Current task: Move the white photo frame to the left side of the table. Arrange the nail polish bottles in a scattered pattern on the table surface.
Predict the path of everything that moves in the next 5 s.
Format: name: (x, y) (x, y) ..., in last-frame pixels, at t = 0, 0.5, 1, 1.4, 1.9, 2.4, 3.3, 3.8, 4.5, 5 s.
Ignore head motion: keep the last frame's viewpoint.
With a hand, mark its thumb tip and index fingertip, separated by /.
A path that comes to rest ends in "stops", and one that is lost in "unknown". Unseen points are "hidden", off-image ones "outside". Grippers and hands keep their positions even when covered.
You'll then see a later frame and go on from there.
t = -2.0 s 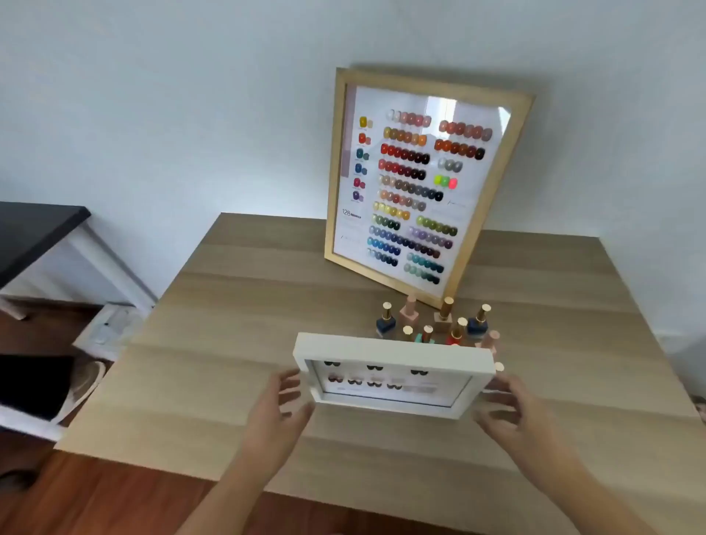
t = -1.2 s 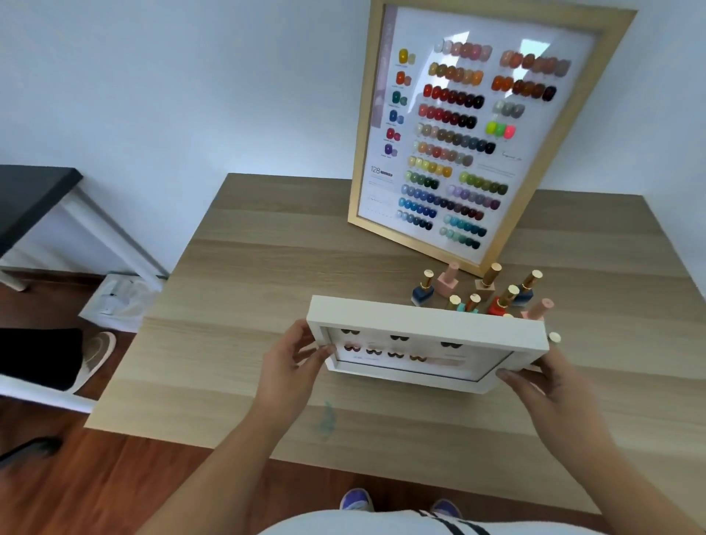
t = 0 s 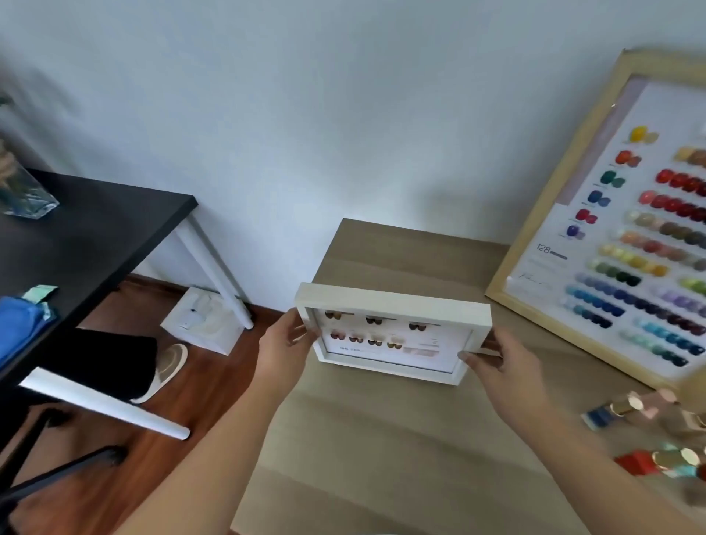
white photo frame: (392, 334) (386, 336) (370, 332) stops
left hand: (315, 330)/(322, 314) (314, 335)/(313, 318) (468, 457)/(459, 434) outside outside outside outside outside outside outside
right hand: (462, 355)/(467, 332) (454, 366)/(461, 330) (634, 469)/(650, 442) outside outside outside outside outside outside outside

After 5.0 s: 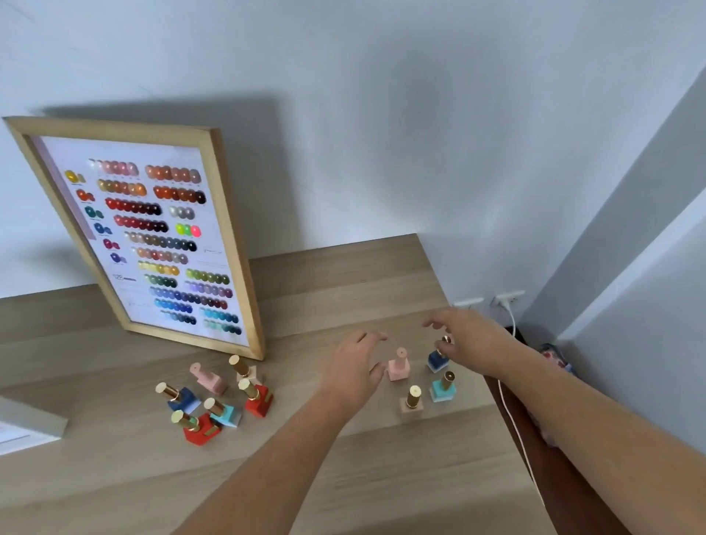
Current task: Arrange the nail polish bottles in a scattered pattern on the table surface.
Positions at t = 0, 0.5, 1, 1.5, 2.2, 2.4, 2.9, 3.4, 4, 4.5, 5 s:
turquoise nail polish bottle: (225, 414) (225, 414) (230, 414) (334, 392) (380, 354) stops
beige nail polish bottle: (245, 372) (245, 372) (245, 372) (245, 372) (245, 372) (245, 372) (245, 372) (246, 381) (364, 385) (371, 386) (369, 382)
red nail polish bottle: (257, 400) (257, 400) (259, 402) (367, 347) (425, 341) stops
red nail polish bottle: (199, 428) (199, 428) (199, 428) (199, 428) (199, 428) (199, 428) (199, 428) (205, 426) (328, 384) (342, 370) (339, 368)
left hand: (383, 358)/(388, 331) (213, 401)/(217, 380) (211, 401)/(222, 395) (328, 374)/(334, 367) (378, 342)/(382, 320) (348, 344)/(353, 316) (192, 397)/(193, 375) (187, 416)/(190, 409) (320, 372)/(321, 364) (337, 355)/(339, 346) (256, 358)/(258, 336)
right hand: (436, 342)/(421, 322) (261, 385)/(248, 371) (257, 389)/(247, 384) (372, 333)/(361, 326) (434, 326)/(421, 313) (427, 320)/(413, 292) (246, 367)/(232, 346) (251, 371)/(240, 375) (367, 365)/(357, 366) (381, 374)/(365, 368) (304, 339)/(299, 335)

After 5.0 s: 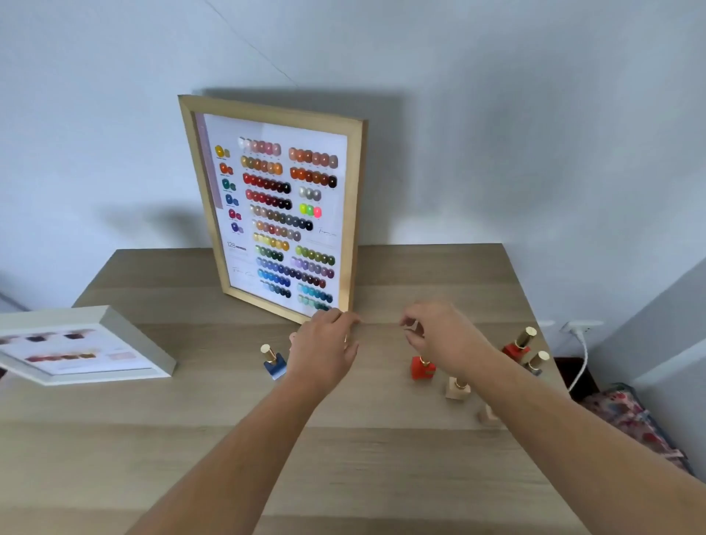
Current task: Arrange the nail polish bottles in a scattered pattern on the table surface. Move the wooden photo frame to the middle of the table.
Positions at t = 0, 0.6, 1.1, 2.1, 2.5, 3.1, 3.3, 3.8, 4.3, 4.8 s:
wooden photo frame: (278, 215) (278, 215) (278, 215) (278, 215) (278, 215) (278, 215) (278, 215) (283, 221) (284, 208) (294, 186)
navy nail polish bottle: (274, 363) (276, 365) (321, 377) (425, 389) (420, 392) stops
pink nail polish bottle: (298, 351) (298, 352) (355, 381) (459, 410) stops
left hand: (356, 337)/(359, 317) (268, 349)/(271, 340) (313, 365)/(317, 357) (432, 380)/(434, 364) (401, 358)/(403, 341) (248, 308)/(245, 283) (225, 270)/(207, 239) (223, 223)/(217, 211) (214, 226)/(211, 222) (226, 208)/(222, 202)
right hand: (405, 328)/(399, 323) (294, 342)/(288, 339) (357, 367)/(349, 366) (470, 401)/(457, 391) (473, 344)/(464, 335) (342, 303)/(342, 299) (338, 277)/(352, 266) (341, 262)/(358, 245) (358, 234)/(367, 214) (366, 204)/(374, 186)

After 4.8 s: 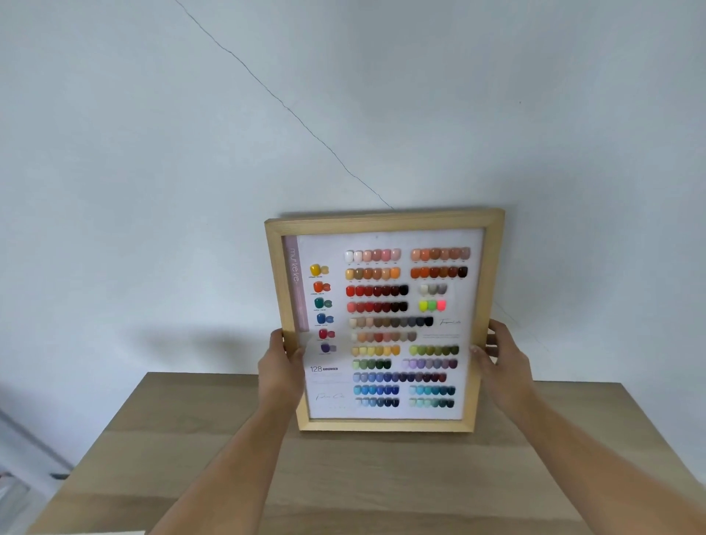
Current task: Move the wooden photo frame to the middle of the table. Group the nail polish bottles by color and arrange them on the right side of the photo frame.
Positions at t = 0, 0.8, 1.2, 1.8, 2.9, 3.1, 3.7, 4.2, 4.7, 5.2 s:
wooden photo frame: (386, 323) (387, 326) (388, 327) (387, 327) (364, 318) stops
turquoise nail polish bottle: outside outside outside outside outside outside outside outside (670, 409) (619, 389)
turquoise nail polish bottle: outside outside outside outside outside outside outside outside (634, 410) (618, 389)
left hand: (298, 345)/(295, 338) (304, 351)/(296, 340) (305, 355)/(296, 340) (299, 353)/(291, 337) (456, 409)/(453, 378) (577, 474)/(577, 442) outside outside (623, 387)/(624, 387) (605, 373)/(607, 373)
right hand: (472, 345)/(479, 322) (469, 358)/(478, 332) (470, 360)/(478, 337) (468, 363)/(477, 343) (606, 420)/(600, 413) outside outside outside (696, 404)/(688, 393) (638, 375)/(622, 370)

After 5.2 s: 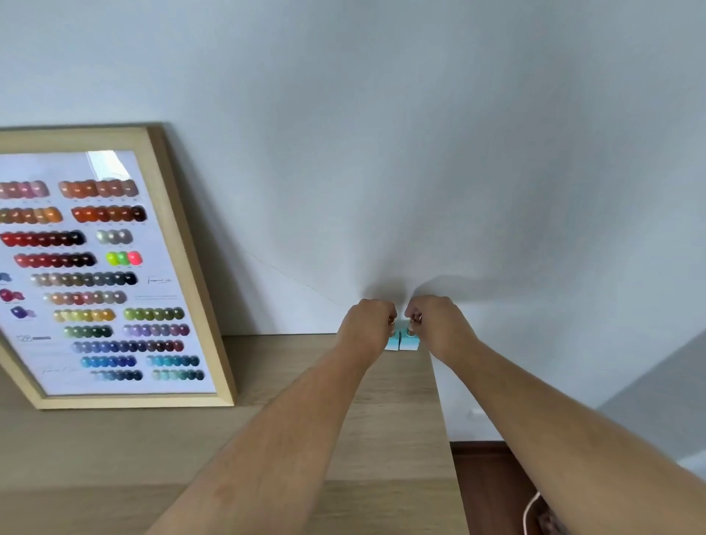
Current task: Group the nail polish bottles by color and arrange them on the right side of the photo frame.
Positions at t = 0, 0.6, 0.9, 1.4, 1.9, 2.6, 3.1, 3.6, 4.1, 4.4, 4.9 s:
turquoise nail polish bottle: (393, 339) (396, 330) (398, 330) (399, 330) (400, 323) stops
red nail polish bottle: outside outside outside outside outside (398, 526) (373, 348) (376, 334) stops
red nail polish bottle: outside outside outside outside outside outside (339, 354) (357, 333) stops
left hand: (382, 321)/(389, 322) (391, 313)/(393, 310) (395, 312)/(396, 311) (392, 316)/(389, 303) (298, 483)/(302, 459) outside/(271, 523) (327, 337)/(336, 329) (345, 312)/(355, 311) (347, 312)/(355, 309) (350, 310)/(355, 303) (330, 352)/(330, 336)
right hand: (419, 322)/(408, 318) (423, 320)/(409, 307) (426, 321)/(411, 307) (424, 321)/(422, 309) (409, 483)/(401, 465) (402, 528)/(390, 506) (386, 331)/(374, 325) (385, 311)/(372, 304) (387, 315)/(374, 303) (391, 317)/(374, 300) (377, 339)/(375, 337)

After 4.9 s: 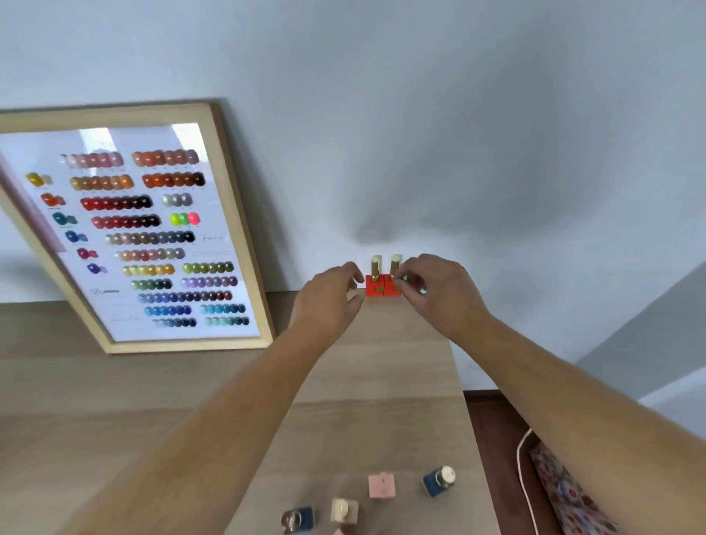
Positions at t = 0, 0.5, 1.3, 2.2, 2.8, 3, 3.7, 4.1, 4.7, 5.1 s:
navy nail polish bottle: (438, 481) (438, 481) (435, 339) (430, 293) (430, 291) (432, 291) (430, 293) (430, 293) (430, 293) hidden
navy nail polish bottle: (298, 520) (298, 520) (381, 340) (412, 296) (414, 292) (416, 292) (413, 292) (413, 292) (413, 292) hidden
pink nail polish bottle: (382, 485) (382, 485) (382, 485) (382, 485) (382, 485) (382, 485) (382, 485) (382, 485) (383, 460) (378, 337)
pink nail polish bottle: outside outside outside outside outside outside outside outside (296, 529) (333, 359)
left hand: (360, 295)/(360, 282) (306, 532)/(309, 493) (379, 325)/(385, 314) (405, 280)/(413, 273) (411, 276)/(414, 270) (414, 276)/(416, 269) (368, 356)/(372, 349) outside/(338, 533) (287, 534)/(299, 514) (330, 351)/(331, 346)
right hand: (401, 281)/(399, 280) (450, 486)/(434, 455) (446, 325)/(443, 322) (443, 279)/(432, 273) (438, 276)/(428, 269) (440, 274)/(430, 269) (443, 349)/(436, 335) (393, 496)/(377, 475) (398, 453)/(383, 449) (392, 318)/(381, 320)

